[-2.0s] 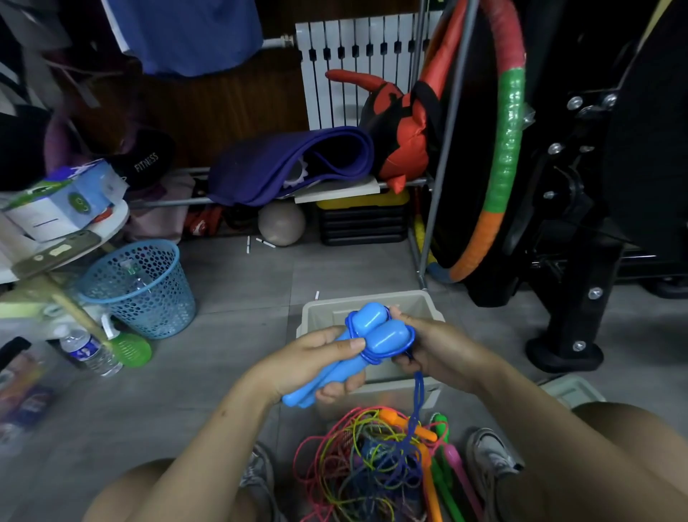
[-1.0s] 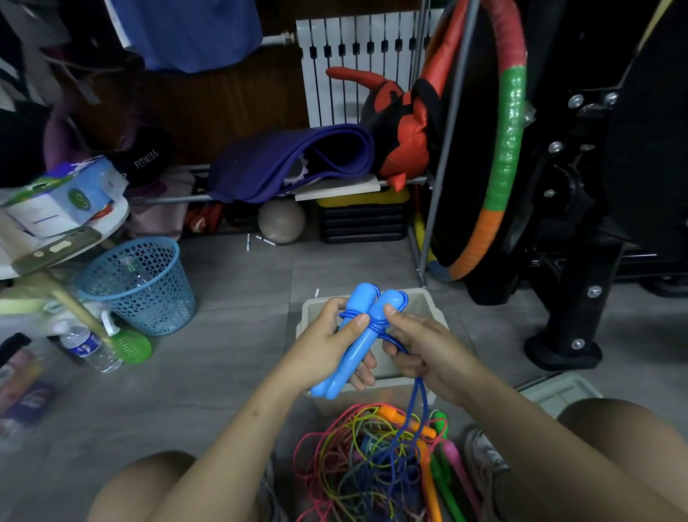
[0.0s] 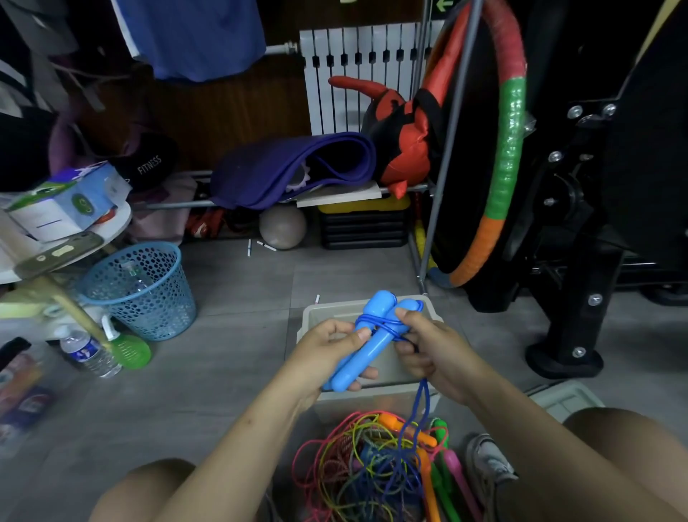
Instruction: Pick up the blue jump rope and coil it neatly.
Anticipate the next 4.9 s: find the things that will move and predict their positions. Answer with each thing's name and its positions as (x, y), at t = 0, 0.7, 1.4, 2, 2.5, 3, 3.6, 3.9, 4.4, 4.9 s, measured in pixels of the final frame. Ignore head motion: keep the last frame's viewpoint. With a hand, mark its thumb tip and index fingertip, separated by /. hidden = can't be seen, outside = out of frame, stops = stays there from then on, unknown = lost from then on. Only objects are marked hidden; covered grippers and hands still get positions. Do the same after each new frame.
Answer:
blue jump rope: (377, 327) (372, 339) (373, 334) (364, 331) (385, 388) (383, 403) (367, 363) (356, 324) (369, 346) (391, 398)
left hand: (370, 330)/(365, 332) (368, 354)/(371, 360) (374, 345)/(374, 357) (366, 340)/(364, 348) (374, 398)/(366, 395) (363, 415)/(360, 410) (352, 376)/(349, 376) (352, 341)/(347, 344) (365, 369)/(358, 361) (387, 416)/(370, 400)
right hand: (394, 309)/(397, 337) (384, 331)/(389, 351) (387, 322)/(397, 351) (380, 336)/(386, 365) (368, 381)/(387, 359) (379, 380)/(385, 367) (388, 309)/(361, 353) (370, 343)/(371, 372) (368, 361)/(379, 368) (371, 386)/(394, 349)

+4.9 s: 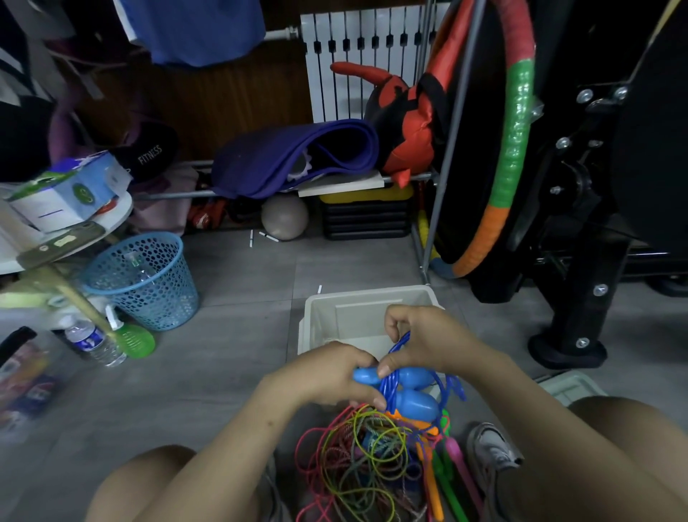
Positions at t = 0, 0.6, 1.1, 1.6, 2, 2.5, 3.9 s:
blue jump rope: (392, 386) (388, 387) (384, 390) (373, 346) (365, 320) (355, 313) (366, 345)
left hand: (389, 404)/(372, 388) (380, 406)/(373, 394) (376, 411)/(366, 400) (373, 363)/(362, 362) (365, 329)/(366, 291) (353, 317)/(355, 311) (354, 355)/(373, 327)
right hand: (372, 375)/(396, 338) (380, 355)/(379, 350) (374, 356)/(380, 357) (386, 324)/(368, 335) (376, 327)/(380, 345) (378, 340)/(399, 361) (403, 294)/(362, 323)

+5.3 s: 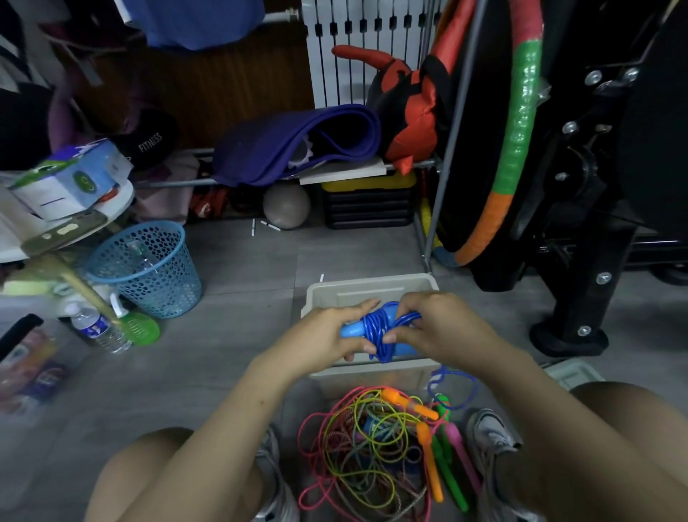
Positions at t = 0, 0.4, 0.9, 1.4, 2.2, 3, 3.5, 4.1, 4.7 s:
blue jump rope: (380, 330) (388, 338) (387, 367) (363, 337) (364, 312) (355, 302) (399, 363) (390, 350) (382, 341)
left hand: (381, 348)/(388, 296) (385, 351)/(383, 300) (375, 375)/(396, 329) (352, 348)/(365, 307) (354, 316)/(363, 282) (354, 313)/(341, 269) (403, 389)/(387, 341) (396, 376)/(384, 321) (379, 350)/(370, 292)
right hand: (376, 330)/(392, 316) (378, 315)/(395, 311) (385, 335)/(396, 326) (395, 279)/(362, 297) (374, 318)/(361, 333) (374, 320)/(383, 335) (373, 329)/(392, 319) (389, 320)/(398, 315) (394, 284)/(380, 307)

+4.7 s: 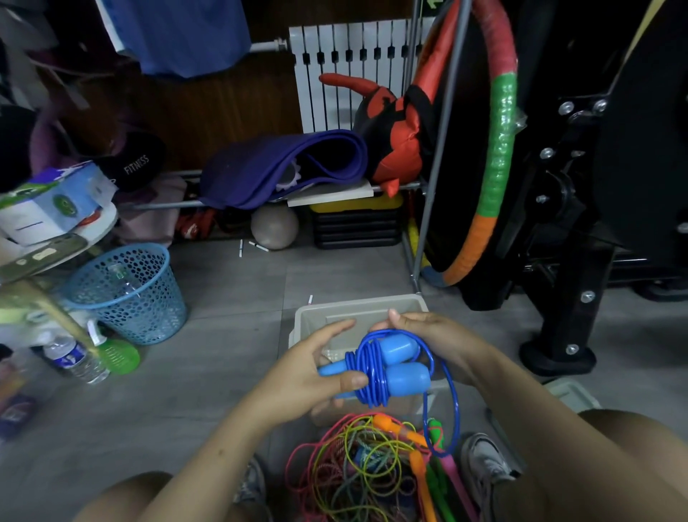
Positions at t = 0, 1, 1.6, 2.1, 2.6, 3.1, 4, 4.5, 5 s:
blue jump rope: (372, 371) (353, 328) (344, 324) (350, 330) (388, 383) (387, 377) (372, 353) (359, 327) (351, 318)
left hand: (369, 381)/(359, 319) (338, 324)/(351, 319) (332, 317)/(343, 337) (344, 328)/(338, 313) (395, 395)/(389, 373) (388, 394)/(378, 336) (367, 357)/(376, 317) (344, 327)/(348, 294) (340, 314)/(338, 288)
right hand: (383, 311)/(369, 335) (359, 342)/(353, 347) (337, 353)/(339, 363) (362, 348)/(365, 353) (362, 359)/(377, 352) (373, 337)/(380, 336) (383, 305)/(373, 323) (375, 328)/(357, 320) (361, 320)/(353, 329)

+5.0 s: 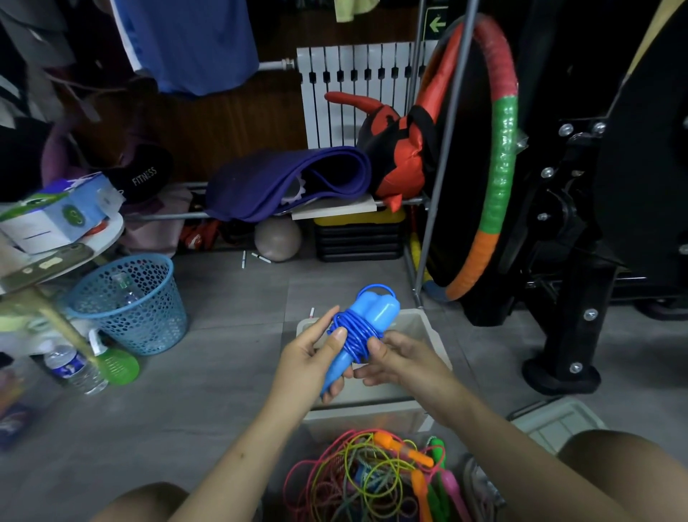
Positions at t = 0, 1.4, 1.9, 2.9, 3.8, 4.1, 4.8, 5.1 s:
blue jump rope: (355, 334) (345, 338) (347, 341) (356, 358) (355, 356) (355, 353) (357, 353) (354, 359)
left hand: (344, 330)/(342, 304) (365, 364)/(361, 337) (354, 343)/(367, 339) (358, 361)/(367, 349) (347, 355)/(364, 341) (352, 349)/(361, 336) (351, 345)/(362, 339) (351, 351)/(360, 345)
right hand: (365, 337)/(357, 345) (369, 342)/(365, 336) (381, 332)/(370, 331) (369, 343)/(360, 332) (368, 348)/(365, 342) (370, 344)/(366, 343) (369, 341)/(364, 332) (366, 349)/(361, 341)

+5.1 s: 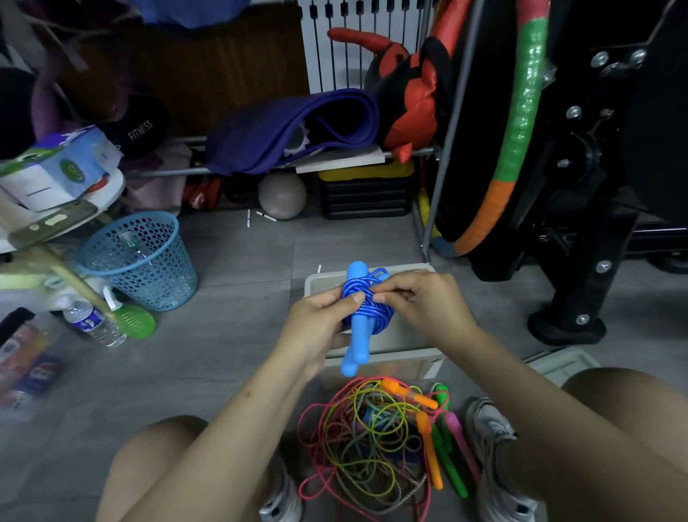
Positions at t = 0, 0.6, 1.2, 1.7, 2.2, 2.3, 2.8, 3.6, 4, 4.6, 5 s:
blue jump rope: (364, 305) (368, 312) (366, 309) (365, 306) (369, 301) (364, 303) (362, 318) (359, 305) (369, 300) (361, 311) (332, 308)
left hand: (361, 296)/(370, 291) (364, 298)/(375, 299) (364, 297)/(374, 293) (363, 304)/(373, 293) (362, 282)/(376, 282) (357, 282)/(371, 283) (369, 306)/(384, 300) (364, 305)/(375, 297) (364, 293)/(374, 295) (354, 301)/(347, 303) (324, 300)/(326, 312)
right hand: (376, 295)/(371, 288) (379, 297)/(371, 298) (372, 294)/(372, 297) (376, 291)/(371, 307) (373, 283)/(374, 278) (369, 287)/(364, 278) (374, 306)/(374, 303) (390, 273)/(382, 277) (380, 288)/(369, 263) (365, 299)/(361, 279) (334, 298)/(329, 279)

